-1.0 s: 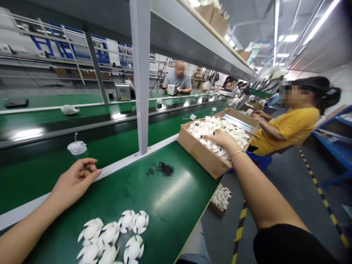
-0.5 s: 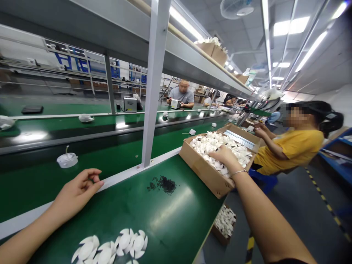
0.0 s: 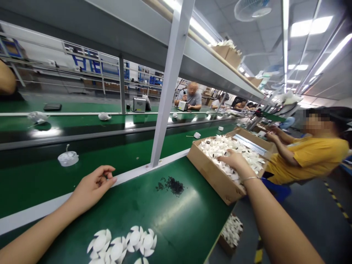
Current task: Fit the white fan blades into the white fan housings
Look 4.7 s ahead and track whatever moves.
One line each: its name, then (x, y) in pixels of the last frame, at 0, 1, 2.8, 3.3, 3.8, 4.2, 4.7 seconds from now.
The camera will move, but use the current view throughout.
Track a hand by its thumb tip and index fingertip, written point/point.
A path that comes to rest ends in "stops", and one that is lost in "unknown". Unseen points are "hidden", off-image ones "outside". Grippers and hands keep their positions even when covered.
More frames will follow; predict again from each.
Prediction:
left hand: (116, 179)/(113, 171) (117, 178)/(114, 172) (111, 181)/(122, 186) (115, 183)/(122, 186) (116, 183)/(122, 187) (116, 183)/(122, 187) (115, 212)/(120, 206)

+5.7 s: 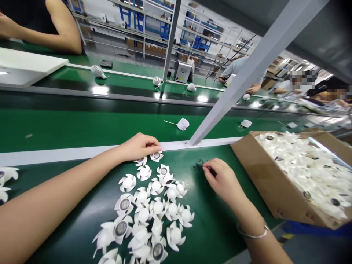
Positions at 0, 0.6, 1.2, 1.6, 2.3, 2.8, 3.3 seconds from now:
white fan blade: (157, 155) (157, 157) (155, 156) (154, 157) (156, 157) (159, 160) (159, 146)
left hand: (162, 151)/(159, 152) (156, 166)/(162, 154) (154, 164)/(163, 148) (153, 164)/(160, 151) (154, 162)/(160, 155) (158, 155)/(156, 160) (159, 142)/(157, 146)
right hand: (207, 167)/(204, 169) (198, 165)/(197, 171) (160, 157)/(162, 161) (158, 155)/(158, 156) (190, 152)/(189, 152) (198, 168)/(195, 170) (195, 167)/(197, 171)

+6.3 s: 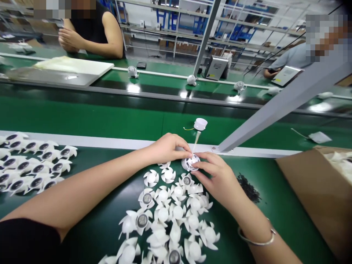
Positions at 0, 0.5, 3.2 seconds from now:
white fan housing with wire: (191, 162) (190, 162) (32, 117)
white fan housing with wire: (200, 125) (200, 125) (135, 118)
white fan blade: (164, 164) (164, 164) (174, 155)
left hand: (193, 155)/(192, 155) (181, 155)/(174, 151) (174, 159)/(181, 152)
right hand: (195, 170)/(191, 167) (197, 166)/(196, 163) (150, 126)/(147, 114)

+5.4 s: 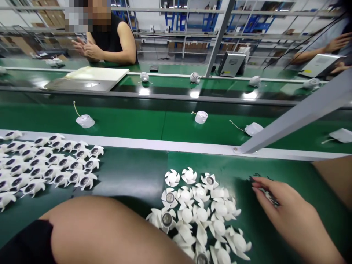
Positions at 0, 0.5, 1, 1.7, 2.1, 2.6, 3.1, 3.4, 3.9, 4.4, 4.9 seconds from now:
white fan housing with wire: (254, 130) (254, 130) (254, 130) (254, 130) (254, 130) (254, 130) (218, 134) (219, 156) (215, 156) (151, 131) (151, 131)
white fan blade: hidden hidden hidden (201, 176) (201, 176) (201, 176) (201, 176) (201, 176) (201, 176) (203, 175) (211, 159)
right hand: (258, 191)/(254, 184) (253, 188)/(248, 178) (269, 163)/(275, 148) (219, 168)/(218, 157) (215, 164)/(208, 157) (222, 139)/(216, 130) (214, 135)/(222, 135) (223, 169)/(226, 162) (221, 165)/(213, 158) (249, 168)/(246, 168) (254, 177)/(252, 184)

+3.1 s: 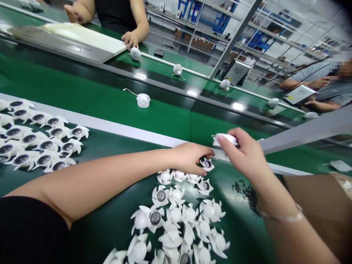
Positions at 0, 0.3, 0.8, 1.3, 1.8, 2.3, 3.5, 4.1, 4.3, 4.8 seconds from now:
white fan housing with wire: (225, 140) (226, 163) (218, 161) (156, 122) stops
white fan housing with wire: (322, 159) (322, 159) (322, 159) (322, 159) (322, 159) (322, 159) (322, 159) (198, 131) (239, 157) (219, 167)
white fan blade: (193, 177) (193, 177) (193, 177) (195, 176) (206, 162) (205, 165) (205, 172) (205, 167) (205, 165) hidden
left hand: (206, 176)/(215, 158) (207, 153)/(211, 152) (212, 158)/(206, 154) (196, 186)/(199, 176) (203, 163)/(207, 167) (210, 174)/(217, 162) (202, 180)/(215, 163) (202, 177)/(209, 161) (207, 171)/(213, 160) (213, 162)/(208, 157)
right hand: (215, 139)/(221, 140) (217, 174)/(221, 167) (215, 169)/(208, 161) (238, 175)/(234, 174) (240, 183)/(237, 190) (237, 183)/(240, 190) (213, 179)/(208, 176) (199, 136)/(193, 127) (231, 158)/(240, 151) (215, 174)/(212, 169)

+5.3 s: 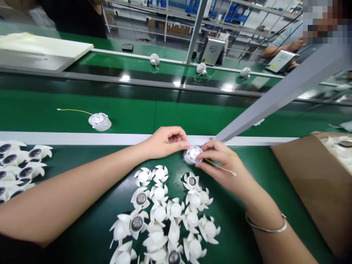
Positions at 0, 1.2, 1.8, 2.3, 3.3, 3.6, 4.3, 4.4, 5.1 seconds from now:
white fan housing with wire: (193, 155) (140, 111) stops
white fan housing with wire: (259, 122) (259, 122) (259, 122) (259, 122) (190, 164) (186, 160) (200, 113) stops
white fan blade: (191, 180) (188, 164) (188, 165) (189, 165) hidden hidden hidden hidden hidden
white fan blade: (160, 174) (160, 174) (160, 174) (160, 174) (160, 174) (160, 174) (162, 168) (162, 167) (187, 155)
left hand: (191, 147)/(184, 145) (186, 171)/(191, 163) (185, 170)/(190, 162) (184, 170)/(188, 162) (192, 153)/(191, 144) (188, 154)/(189, 149) unknown
right hand: (199, 160)/(195, 156) (217, 166)/(218, 171) (193, 166)/(193, 169) (195, 163)/(192, 165) (196, 172)/(191, 167) (189, 170)/(184, 165) (227, 152)/(220, 151) (233, 157)/(228, 162) (231, 168)/(230, 174)

